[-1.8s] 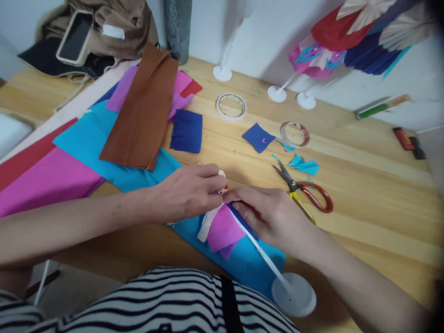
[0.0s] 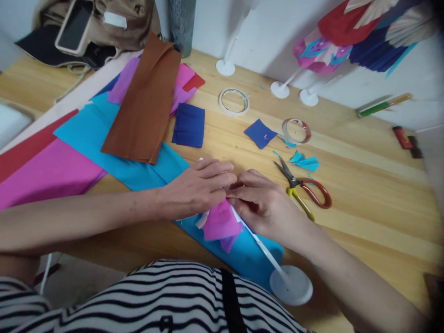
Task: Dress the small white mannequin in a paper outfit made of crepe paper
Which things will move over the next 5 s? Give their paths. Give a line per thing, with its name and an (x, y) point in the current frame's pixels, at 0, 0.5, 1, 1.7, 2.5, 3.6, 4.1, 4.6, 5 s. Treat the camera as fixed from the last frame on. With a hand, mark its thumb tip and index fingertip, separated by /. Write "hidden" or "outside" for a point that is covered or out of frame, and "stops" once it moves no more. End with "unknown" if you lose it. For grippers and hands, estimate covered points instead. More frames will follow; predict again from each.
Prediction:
left hand: (223, 194)/(222, 195) (210, 198)/(214, 201) (206, 202)/(210, 206) (202, 209)/(201, 214) (204, 221)/(199, 222) (211, 200)/(208, 210) (213, 196)/(208, 203) (206, 199)/(208, 204) (207, 199)/(204, 205)
right hand: (233, 194)/(227, 211) (233, 196)/(223, 209) (231, 198)/(224, 207) (232, 198)/(223, 206) (232, 197)/(221, 203) unknown

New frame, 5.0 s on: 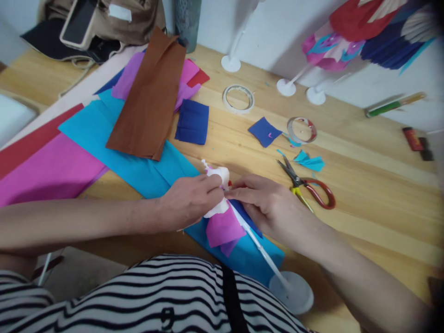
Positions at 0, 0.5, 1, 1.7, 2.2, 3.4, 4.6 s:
left hand: (209, 196)/(206, 202) (210, 195)/(206, 204) (206, 200)/(215, 205) (219, 210)/(210, 211) (209, 207)/(202, 211) (199, 209)/(208, 216) (192, 221)/(216, 204)
right hand: (240, 195)/(219, 200) (237, 196)/(222, 204) (230, 198)/(223, 202) (230, 197)/(223, 201) (238, 197)/(220, 197) (232, 202)/(221, 200) (244, 201)/(222, 208)

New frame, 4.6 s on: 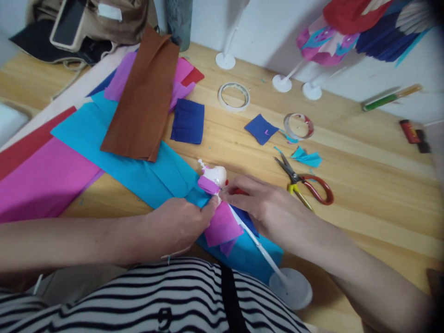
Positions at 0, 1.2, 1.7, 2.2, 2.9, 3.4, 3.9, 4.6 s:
small white mannequin in a purple and cream crepe paper dress: (224, 219) (227, 216) (266, 143) (241, 106) (254, 112) (274, 120) (277, 137) (271, 152)
left hand: (189, 222)/(214, 203) (192, 199)/(191, 209) (150, 65)/(158, 80) unknown
right hand: (241, 200)/(219, 208) (262, 244)/(269, 252) (265, 194)/(266, 204) (231, 147)/(236, 162) (244, 155)/(246, 161) (336, 112)/(306, 120) (376, 131)/(328, 150) (354, 160)/(288, 170)

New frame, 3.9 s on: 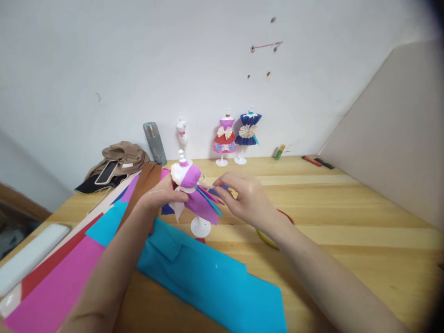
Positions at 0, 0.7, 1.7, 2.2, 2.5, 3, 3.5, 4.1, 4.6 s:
small white mannequin in a purple and cream crepe paper dress: (192, 195) (191, 201) (189, 206) (176, 216) (175, 223) (177, 226) (182, 219) (183, 219) (191, 210)
right hand: (216, 185)/(214, 194) (207, 195)/(209, 207) (211, 216)/(220, 229) (208, 212)/(216, 228) (202, 219)/(215, 226) (212, 205)/(224, 217) (207, 223)/(210, 233) (214, 210)/(213, 222) (206, 205)/(199, 210)

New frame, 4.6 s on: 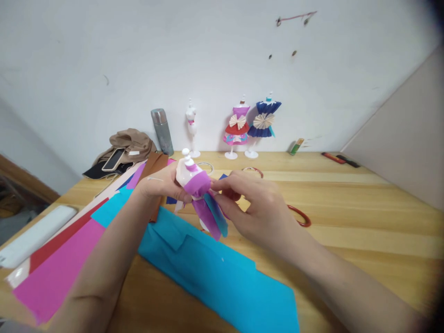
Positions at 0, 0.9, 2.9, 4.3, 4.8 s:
small white mannequin in a purple and cream crepe paper dress: (200, 196) (217, 182) (220, 183) (193, 169) (187, 165)
left hand: (197, 203)/(204, 189) (233, 186)/(223, 168) (225, 184)/(228, 173) (196, 147)/(190, 156) (189, 144)/(186, 149)
right hand: (218, 191)/(210, 197) (224, 174)/(230, 179) (218, 173)/(222, 174) (218, 190)/(214, 195) (219, 172)/(223, 163)

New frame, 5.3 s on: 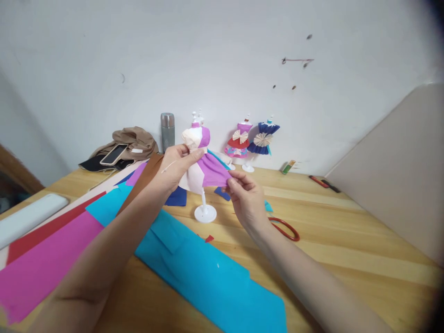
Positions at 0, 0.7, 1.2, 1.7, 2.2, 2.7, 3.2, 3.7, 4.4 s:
small white mannequin in a purple and cream crepe paper dress: (201, 167) (206, 173) (208, 178) (209, 179) (213, 182) (218, 186) (227, 189) stops
left hand: (207, 150)/(200, 155) (219, 160)/(211, 162) unknown
right hand: (226, 179)/(229, 175) (228, 178)/(227, 176) (226, 182)/(222, 185) (210, 195)/(215, 188) (218, 187)/(223, 193) (238, 174)/(237, 171) (235, 177)/(231, 175) (236, 175)/(236, 178) (235, 174)/(234, 172)

